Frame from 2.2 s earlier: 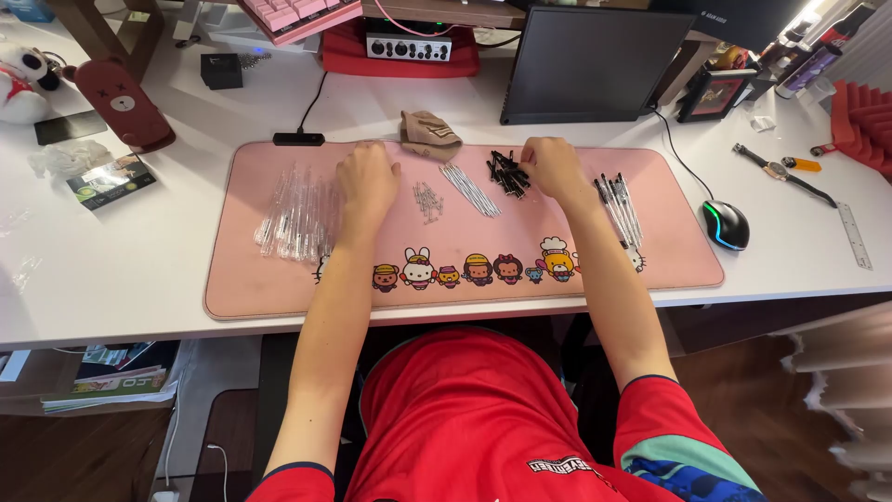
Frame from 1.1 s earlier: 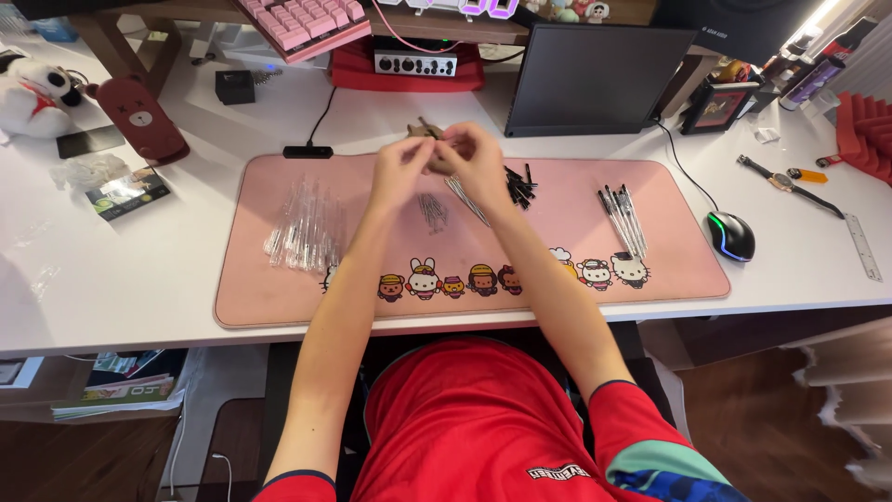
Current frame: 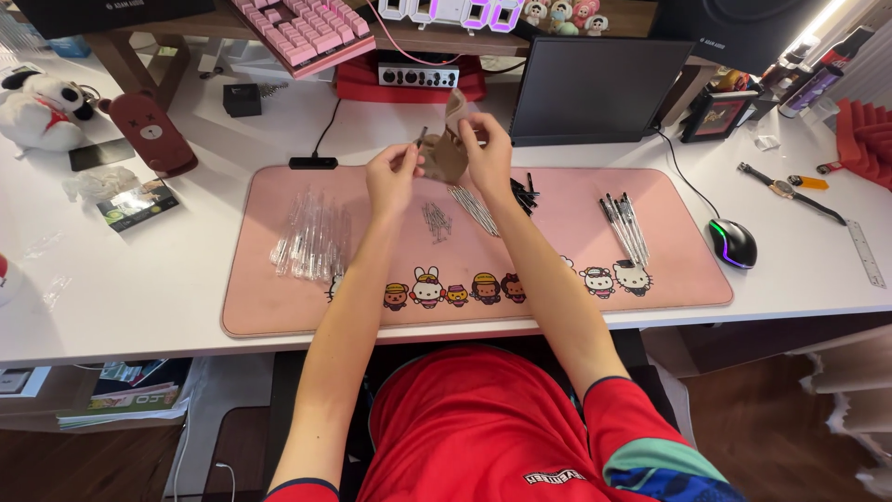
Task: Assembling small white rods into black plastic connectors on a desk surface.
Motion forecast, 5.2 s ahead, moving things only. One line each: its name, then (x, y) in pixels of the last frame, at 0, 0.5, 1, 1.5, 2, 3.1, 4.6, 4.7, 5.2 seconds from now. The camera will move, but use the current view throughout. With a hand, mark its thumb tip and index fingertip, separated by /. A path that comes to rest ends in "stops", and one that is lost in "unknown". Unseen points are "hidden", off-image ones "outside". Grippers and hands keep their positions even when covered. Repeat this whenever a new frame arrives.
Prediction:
black plastic pen connector: (421, 137) (435, 152) (435, 150) (444, 151) (445, 149) (426, 148) (451, 154) stops
left hand: (414, 147)/(418, 146) (439, 155)/(435, 154) (440, 157)/(432, 157) (447, 161)/(440, 156) (442, 157)/(441, 152) (408, 137)/(417, 136) (446, 162)/(446, 162) (447, 161)/(447, 161) (452, 167)/(444, 164)
right hand: (463, 121)/(463, 120) (452, 141)/(443, 142) (447, 151)/(443, 164) (453, 147)/(450, 160) (462, 141)/(453, 156) (462, 143)/(456, 153) (468, 142)/(461, 161) stops

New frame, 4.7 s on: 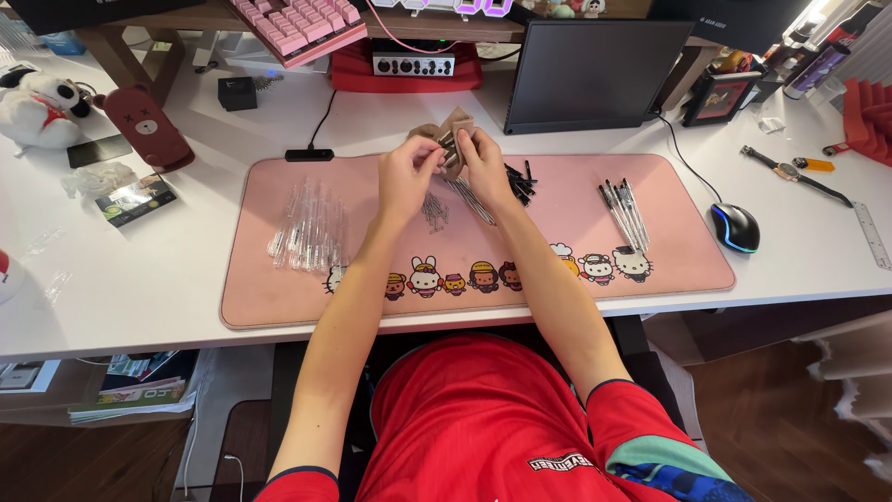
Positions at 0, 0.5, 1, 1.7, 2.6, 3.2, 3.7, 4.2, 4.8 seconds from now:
black plastic pen connector: (446, 144) (443, 143) (441, 142) (442, 141) (441, 141) (439, 142) (421, 137) (412, 128) (406, 129)
left hand: (443, 150)/(443, 150) (447, 156)/(439, 153) (443, 148)/(442, 161) (445, 149)/(442, 159) (441, 146)/(438, 159) (441, 151)/(435, 140) (433, 139)/(430, 132) (415, 126)/(415, 125) (407, 126)/(410, 124)
right hand: (464, 129)/(456, 150) (462, 130)/(454, 149) (456, 131)/(447, 150) (459, 131)/(450, 151) (458, 130)/(451, 150) (449, 134)/(451, 151) (444, 137)/(449, 153) (457, 131)/(458, 148) (460, 129)/(456, 145)

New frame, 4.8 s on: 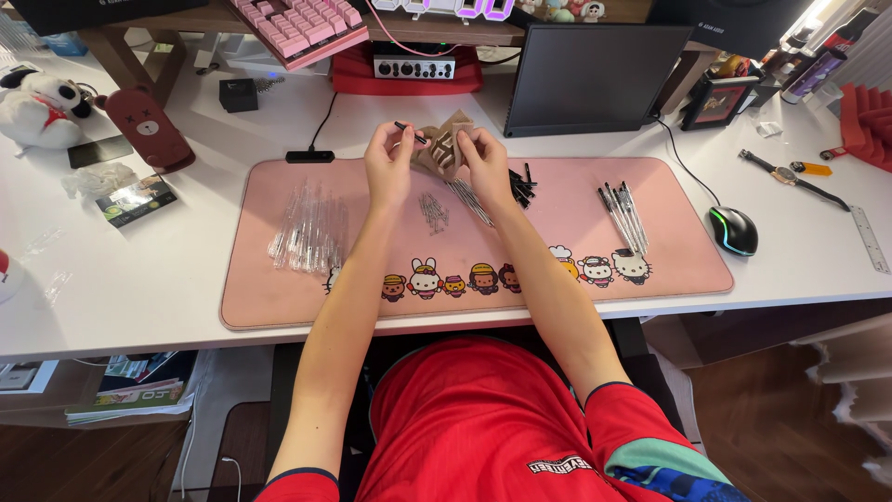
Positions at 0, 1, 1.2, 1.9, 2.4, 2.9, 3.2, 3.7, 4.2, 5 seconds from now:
black plastic pen connector: (407, 131) (412, 127) (427, 138) (440, 146) (446, 144) (443, 145) (438, 142) (436, 145) (417, 137) (432, 144)
left hand: (408, 128)/(411, 126) (417, 131)/(420, 125) (433, 139)/(428, 135) (444, 151)/(434, 150) (446, 154)/(436, 149) (438, 146)/(434, 143) (434, 141)/(434, 133) (433, 143)/(432, 135) (406, 129)/(410, 124) (443, 155)/(420, 146)
right hand: (460, 131)/(457, 147) (461, 131)/(457, 147) (458, 130)/(452, 146) (446, 138)/(445, 156) (456, 131)/(451, 154) (449, 134)/(445, 155) (445, 138)/(443, 160) (442, 139)/(439, 159) (459, 132)/(454, 148) (445, 142)/(442, 160)

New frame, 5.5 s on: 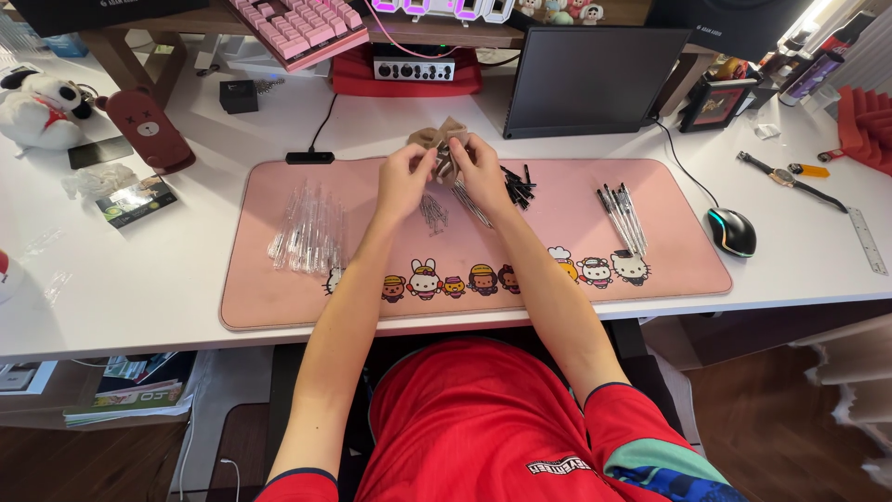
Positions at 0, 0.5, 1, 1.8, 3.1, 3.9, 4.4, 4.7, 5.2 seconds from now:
black plastic pen connector: (440, 149) (435, 153) (443, 150) (438, 152) (442, 145) (415, 137) (433, 144) (436, 146) (442, 149)
left hand: (435, 150)/(437, 164) (425, 143)/(432, 171) (436, 153)/(434, 162) (434, 146)/(435, 168) (436, 149)/(434, 144) (422, 138)/(424, 139) (433, 149)/(426, 145) (438, 153)/(432, 153) (445, 157)/(434, 151)

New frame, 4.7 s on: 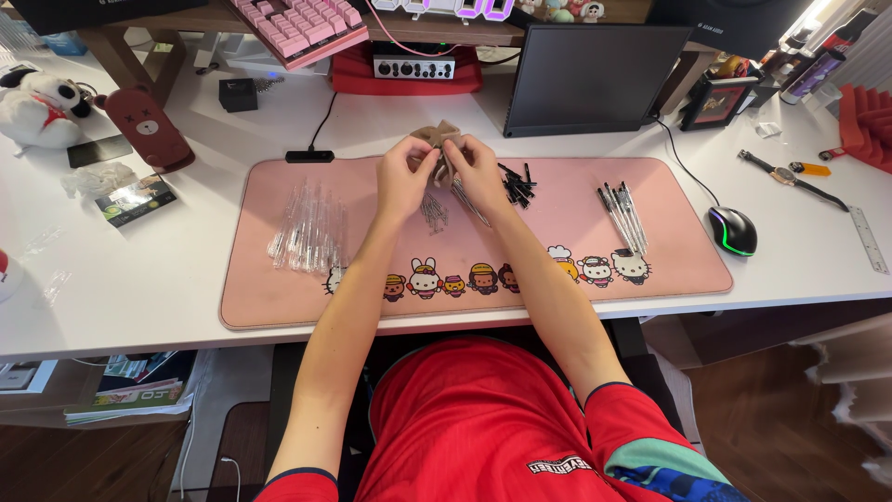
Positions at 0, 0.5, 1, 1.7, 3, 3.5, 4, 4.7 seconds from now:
black plastic pen connector: (437, 145) (442, 148) (441, 146) (440, 143) hidden (445, 148) (440, 145) (416, 143)
left hand: (438, 152)/(433, 152) (446, 156)/(434, 150) (430, 142)/(427, 135) (440, 147)/(427, 142) (440, 153)/(439, 156) (443, 153)/(437, 152) (434, 145)/(435, 160) (400, 132)/(408, 156)

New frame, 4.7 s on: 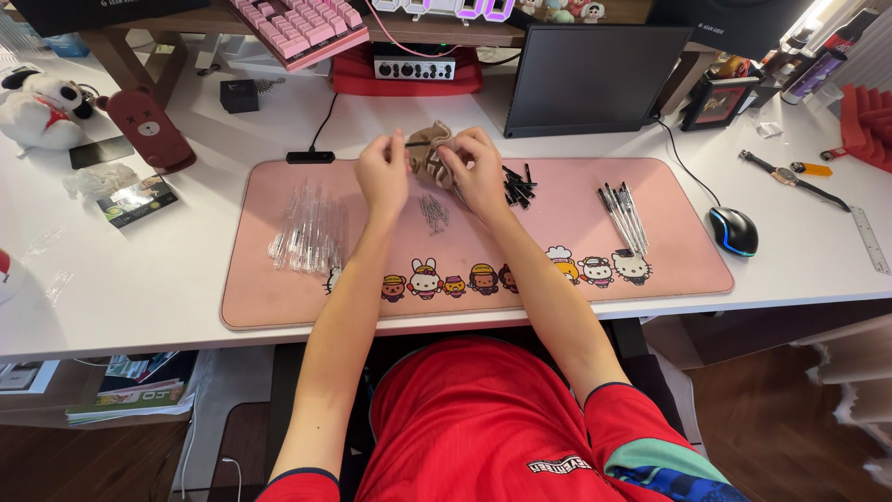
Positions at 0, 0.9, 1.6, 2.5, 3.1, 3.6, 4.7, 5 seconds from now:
brown patterned cloth: (431, 151) (434, 129) stops
black plastic pen connector: (417, 144) (402, 128) (431, 144) (463, 140) (469, 138) (463, 139) (452, 149) (448, 151)
left hand: (400, 132)/(409, 157) (380, 124)/(394, 150) (417, 135)/(413, 137) (410, 172)/(394, 176) (433, 156)/(437, 153) (442, 159)/(445, 157) stops
right hand: (440, 145)/(448, 151) (451, 110)/(439, 114) (449, 143)/(445, 136) (473, 138)/(474, 130) (478, 132)/(476, 123) (475, 131)/(471, 123) (459, 141)/(456, 133) (452, 147)/(448, 138)

